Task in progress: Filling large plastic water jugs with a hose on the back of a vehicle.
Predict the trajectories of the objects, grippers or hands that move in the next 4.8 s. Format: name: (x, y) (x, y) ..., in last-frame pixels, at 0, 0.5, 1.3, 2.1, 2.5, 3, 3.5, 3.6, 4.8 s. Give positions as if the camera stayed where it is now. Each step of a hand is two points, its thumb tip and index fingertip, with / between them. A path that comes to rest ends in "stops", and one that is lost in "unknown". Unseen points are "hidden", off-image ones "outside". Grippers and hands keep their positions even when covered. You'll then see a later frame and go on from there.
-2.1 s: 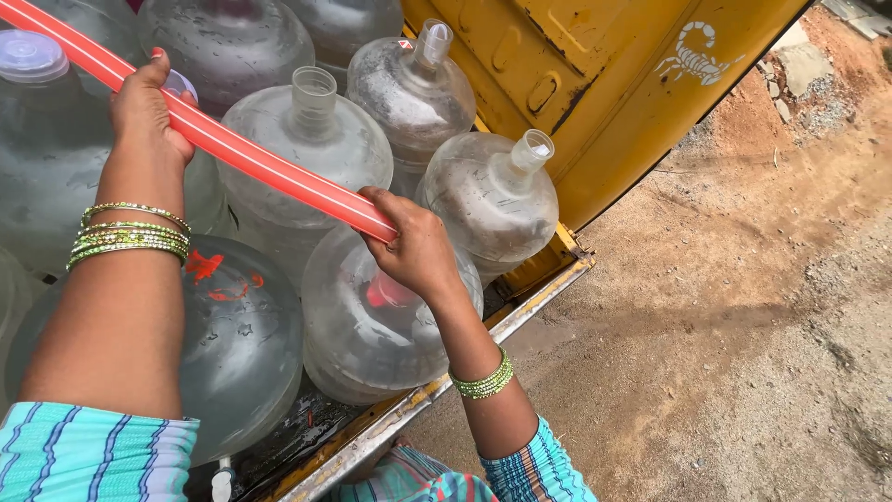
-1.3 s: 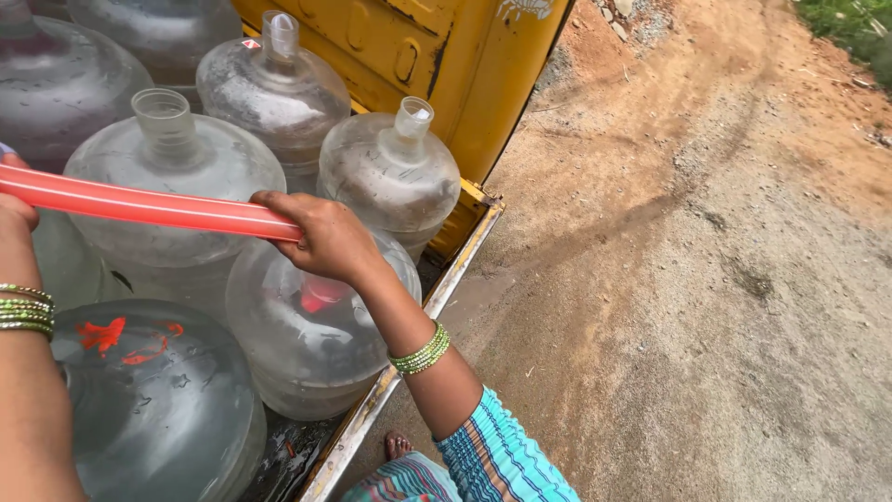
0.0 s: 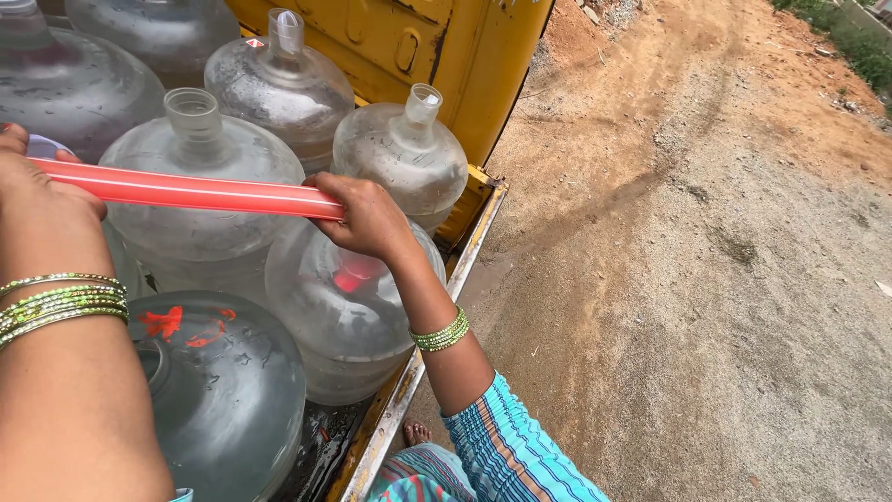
pale lavender jug cap: (46, 148) (52, 145) (49, 142) (52, 143) (55, 142) (58, 143) (58, 144) (58, 144) (75, 137)
left hand: (6, 123)/(24, 142) (13, 125)/(37, 147) (20, 127)/(17, 134) (25, 129)/(9, 145) (38, 127)/outside (43, 124)/outside (44, 130)/outside (45, 130)/outside (59, 122)/(11, 154)

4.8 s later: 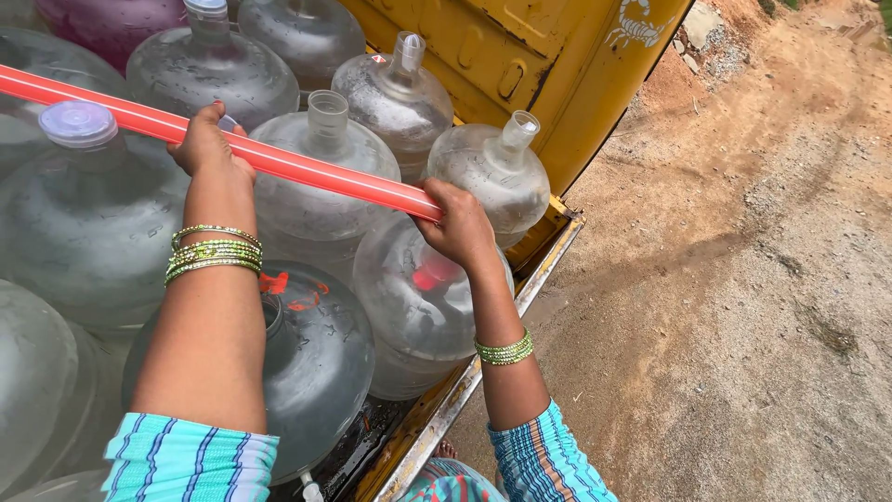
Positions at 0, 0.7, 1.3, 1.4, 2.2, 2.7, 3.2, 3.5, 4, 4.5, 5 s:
red hose with white stripes: (321, 173) (319, 172) (314, 176) (313, 175) (325, 178) (323, 182) (318, 178) (318, 184) (322, 186) (334, 186) (329, 175)
pale lavender jug cap: (227, 124) (226, 123) (220, 127) (220, 126) (218, 126) (244, 144) hidden hidden hidden hidden (235, 134)
left hand: (221, 110)/(177, 131) (215, 109)/(174, 134) (209, 114)/(171, 133) (209, 114)/(171, 132) (247, 131)/(189, 138) (238, 139)/(245, 139) (245, 154)/(251, 154) (240, 141)/(245, 141) (244, 146)/(245, 145) (257, 139)/(254, 141) (204, 108)/(215, 123)

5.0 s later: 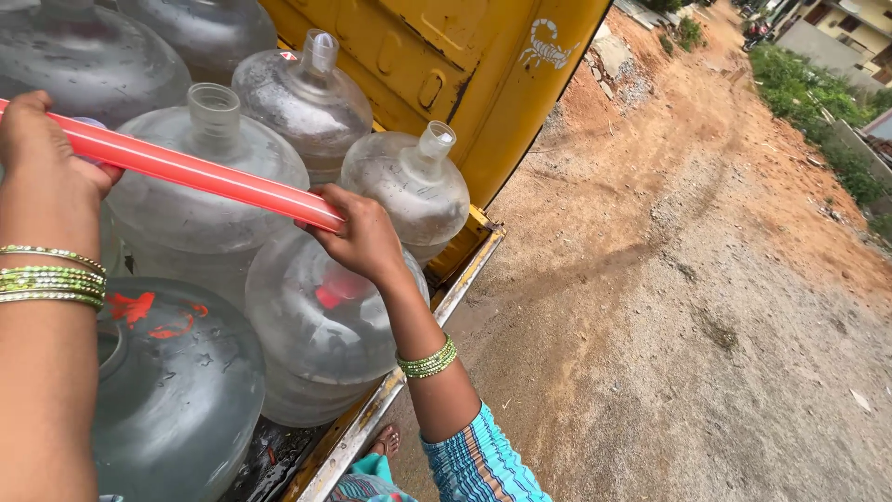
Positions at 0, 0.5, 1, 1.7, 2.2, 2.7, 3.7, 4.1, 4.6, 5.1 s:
red hose with white stripes: (202, 174) (179, 186) (207, 197) (237, 199) (214, 180) (217, 189) (221, 196) (221, 197) (221, 200) (231, 202)
pale lavender jug cap: (89, 127) (66, 78) hidden hidden (218, 153) (221, 165) (223, 170) stops
left hand: (42, 94)/(63, 114) (108, 94)/(53, 78) (235, 155)/(265, 162) (230, 212)/(228, 204) (211, 192)/(214, 178) (208, 204)/(213, 184) (211, 209)/(215, 193) (212, 209)/(217, 191) (212, 214)/(220, 190) (212, 212)/(209, 190)
right hand: (298, 224)/(308, 198) (294, 230)/(304, 198) (297, 231)/(306, 203) (308, 226)/(311, 196) (316, 221)/(332, 208) (322, 216)/(344, 215) (320, 224)/(347, 224) (321, 225)/(349, 228) (323, 228)/(348, 228) (327, 233)/(344, 224)

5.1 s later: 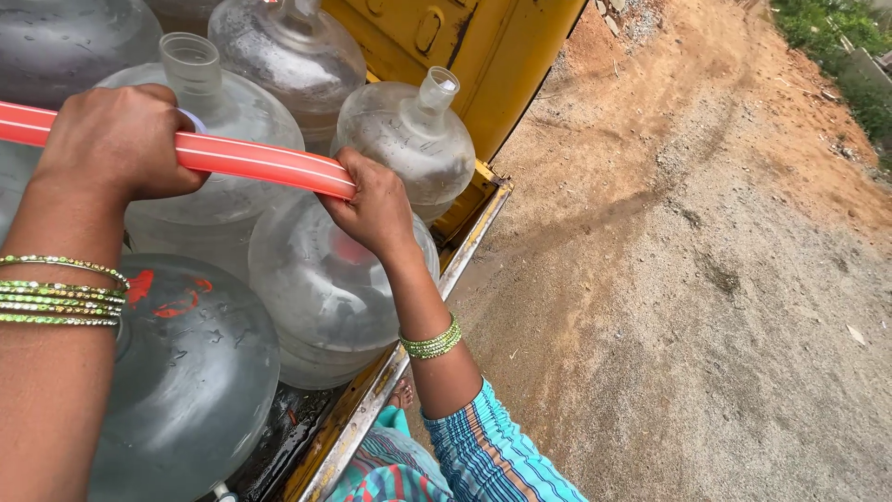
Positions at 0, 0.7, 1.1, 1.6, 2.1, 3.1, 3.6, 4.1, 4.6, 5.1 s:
red hose with white stripes: (209, 153) (204, 154) (205, 155) (205, 154) (205, 154) (203, 143) (205, 143) (198, 138) (199, 130) (196, 126)
pale lavender jug cap: (192, 123) (188, 122) (186, 120) (186, 120) (186, 120) (175, 103) (174, 103) (170, 99) (169, 93) (162, 90)
left hand: (190, 166)/(184, 141) (187, 170)/(184, 141) (187, 172)/(185, 140) (191, 172)/(186, 141) (191, 172)/(182, 140) (184, 163)/(180, 124) (184, 163)/(174, 122) (173, 153)/(167, 120) (173, 147)/(160, 114) (170, 137)/(155, 108)
right hand: (318, 186)/(336, 177) (315, 187)/(335, 177) (315, 188)/(335, 180) (316, 188)/(334, 179) (316, 187)/(335, 179) (297, 183)/(336, 190) (295, 180)/(337, 195) (321, 183)/(324, 154) (313, 172)/(329, 158) (310, 161)/(333, 164)

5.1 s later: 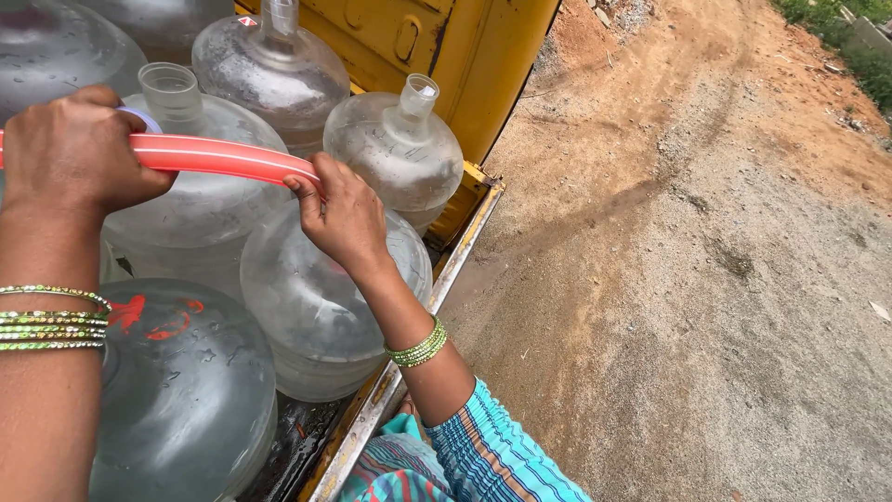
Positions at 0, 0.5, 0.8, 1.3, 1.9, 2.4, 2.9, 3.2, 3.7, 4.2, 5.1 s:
left hand: (153, 165)/(136, 138) (149, 165)/(135, 140) (144, 163)/(131, 144) (132, 153)/(126, 137) (146, 167)/(140, 140) (151, 175)/(146, 141) stops
right hand: (286, 176)/(311, 177) (285, 172)/(306, 172) (284, 175)/(304, 185) (284, 177)/(315, 193) stops

